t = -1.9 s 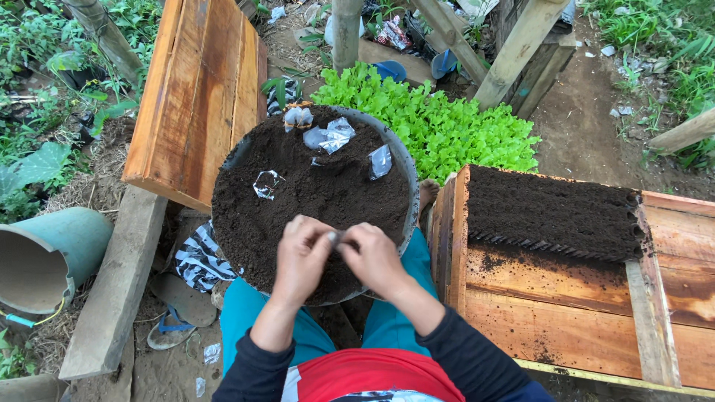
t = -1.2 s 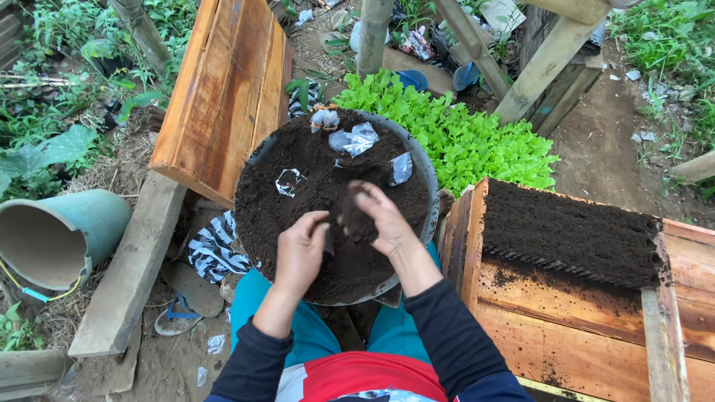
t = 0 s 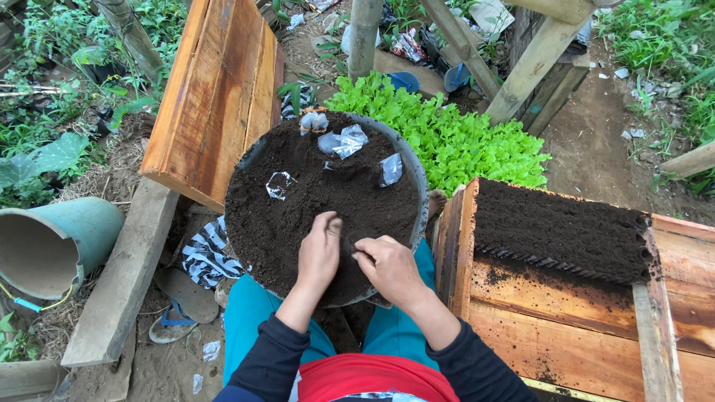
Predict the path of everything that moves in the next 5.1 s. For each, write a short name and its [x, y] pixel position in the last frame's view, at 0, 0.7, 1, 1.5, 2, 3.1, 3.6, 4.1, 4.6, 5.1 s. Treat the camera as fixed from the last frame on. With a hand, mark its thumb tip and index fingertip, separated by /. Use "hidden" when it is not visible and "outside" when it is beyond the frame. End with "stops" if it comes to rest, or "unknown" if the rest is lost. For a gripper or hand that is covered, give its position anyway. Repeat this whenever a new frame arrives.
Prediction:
small clear plastic bag: [347, 246] [331, 245] [340, 245] [344, 243] [495, 255] hidden hidden hidden hidden hidden
small clear plastic bag: [391, 169] [391, 169] [391, 169] [391, 169] [391, 169] [390, 158] [373, 179] [354, 201] [375, 195] [380, 218]
left hand: [333, 226]/[343, 225] [298, 222]/[328, 233] [307, 225]/[338, 231] [310, 219]/[344, 225] [322, 237]/[328, 244] [320, 249]/[324, 261] [322, 276]/[314, 264] [326, 272]/[316, 261] [324, 272]/[316, 262] [340, 244]/[339, 235]
right hand: [359, 252]/[352, 247] [349, 211]/[353, 197] [343, 204]/[352, 190] [352, 245]/[358, 231] [495, 255]/[501, 252] [389, 174]/[390, 158] [376, 164]/[372, 163] [368, 211]/[364, 212] [392, 199]/[385, 202] [395, 214]/[391, 211]

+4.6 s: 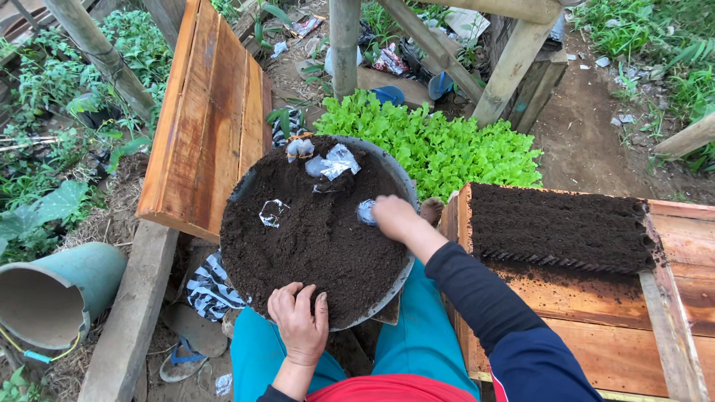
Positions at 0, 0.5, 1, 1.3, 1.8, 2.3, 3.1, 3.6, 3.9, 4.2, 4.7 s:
small clear plastic bag: [368, 211] [370, 236] [376, 258] [358, 274] [353, 270] [315, 259] [342, 256] [337, 249] [306, 257] [311, 254] [326, 258]
left hand: [322, 295]/[313, 286] [334, 266]/[332, 257] [371, 264]/[374, 261] [358, 265]/[363, 271] [347, 272]/[350, 264] [307, 246]/[316, 242] [343, 256]/[349, 260] [317, 239]/[329, 240] [292, 230]/[299, 245] [292, 229]/[296, 234] [296, 241]/[322, 247]
right hand: [385, 213]/[378, 217] [386, 230]/[382, 228] [385, 250]/[383, 246] [364, 272]/[362, 263] [365, 278]/[363, 270] [328, 253]/[329, 236] [357, 238]/[353, 220] [345, 263]/[340, 261] [323, 242]/[323, 234] [317, 264]/[311, 238] [325, 212]/[332, 201]

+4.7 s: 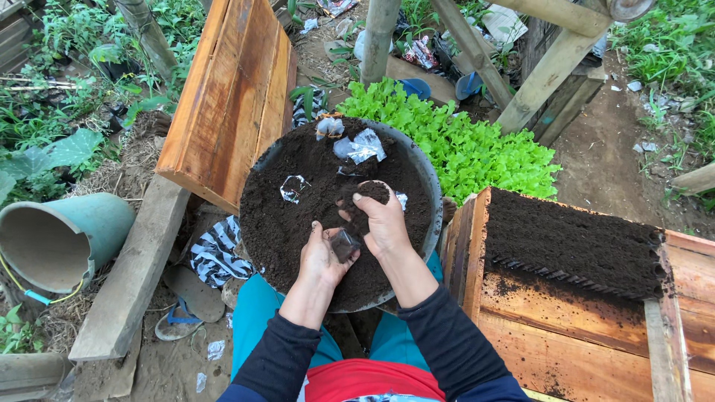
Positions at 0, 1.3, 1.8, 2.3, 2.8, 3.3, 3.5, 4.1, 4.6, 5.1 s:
small clear plastic bag: [344, 243] [337, 243] [388, 233] [517, 271] hidden hidden hidden hidden hidden hidden
small clear plastic bag: [400, 200] [400, 200] [400, 200] [400, 200] [400, 200] [389, 204] [391, 206] [381, 242] [372, 244] [364, 253]
left hand: [315, 222]/[341, 231] [307, 214]/[336, 224] [335, 205]/[358, 217] [344, 234]/[341, 245] [345, 237]/[345, 245] [337, 243]/[338, 256] [336, 242]/[339, 252] [364, 237]/[367, 237] [369, 242]/[368, 242] [362, 239]/[361, 246]
right hand: [353, 197]/[360, 187] [351, 199]/[360, 187] [386, 240]/[393, 223] [515, 272]/[522, 272] [498, 254]/[498, 251] [396, 214]/[394, 215] [406, 215]/[403, 213] [403, 238]/[400, 234] [380, 231]/[378, 240] [369, 246]/[368, 242]

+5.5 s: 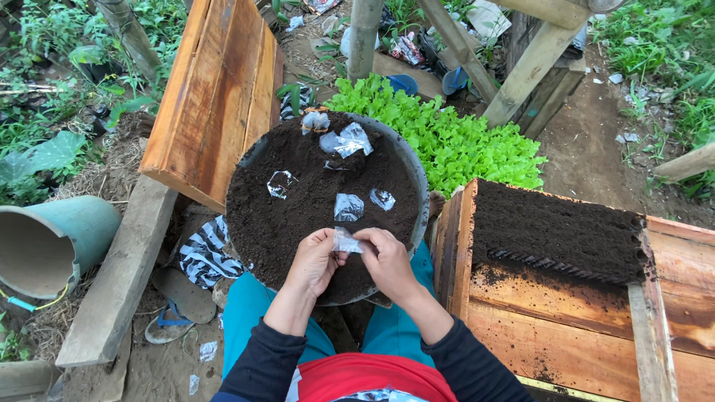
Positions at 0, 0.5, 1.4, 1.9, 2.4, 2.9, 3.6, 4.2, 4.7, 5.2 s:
small clear plastic bag: [347, 241] [308, 220] [335, 235] [335, 233] [318, 225] [322, 229] [325, 233] [313, 235] [333, 235] [430, 220]
left hand: [341, 232]/[342, 233] [296, 215]/[302, 205] [333, 237]/[338, 237] [338, 237]/[338, 229] [315, 228]/[328, 218] [324, 227]/[333, 223] [312, 211]/[329, 225] [290, 209]/[311, 222] [297, 216]/[328, 220] [325, 206]/[347, 217]
right hand: [358, 249]/[354, 234] [340, 251]/[334, 229] [341, 186]/[347, 173] [352, 218]/[350, 199] [352, 252]/[361, 246] [338, 200]/[344, 184] [333, 248]/[330, 230] [334, 207]/[340, 195] [337, 202]/[347, 186] [420, 226]/[428, 214]

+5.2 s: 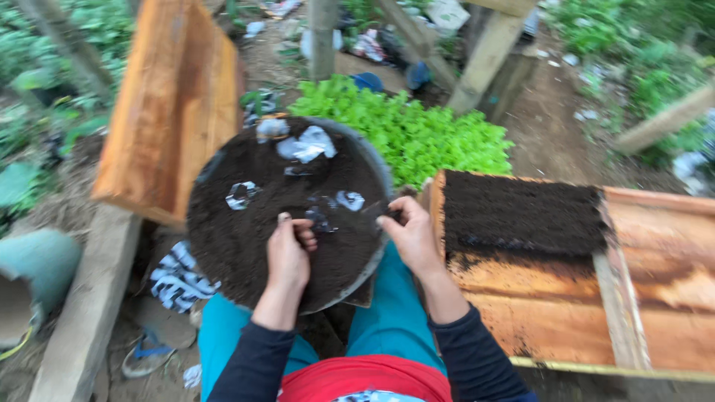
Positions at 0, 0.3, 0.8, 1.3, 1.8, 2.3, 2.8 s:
small clear plastic bag: [388, 212] [483, 227] [447, 244] hidden hidden hidden hidden
small clear plastic bag: [321, 219] [321, 219] [321, 219] [321, 219] [316, 224] [313, 237] [312, 246]
left hand: [281, 214]/[306, 222] [284, 225]/[292, 232] [283, 232]/[287, 239] [264, 237]/[270, 241] [283, 235]/[281, 229] [311, 236]/[312, 240] [315, 239]/[317, 251]
right hand: [378, 220]/[385, 207] [480, 227]/[489, 222] [457, 245]/[458, 238] [334, 230]/[330, 227] [324, 224]/[327, 221] [324, 231]/[329, 232] [315, 246]/[314, 238]

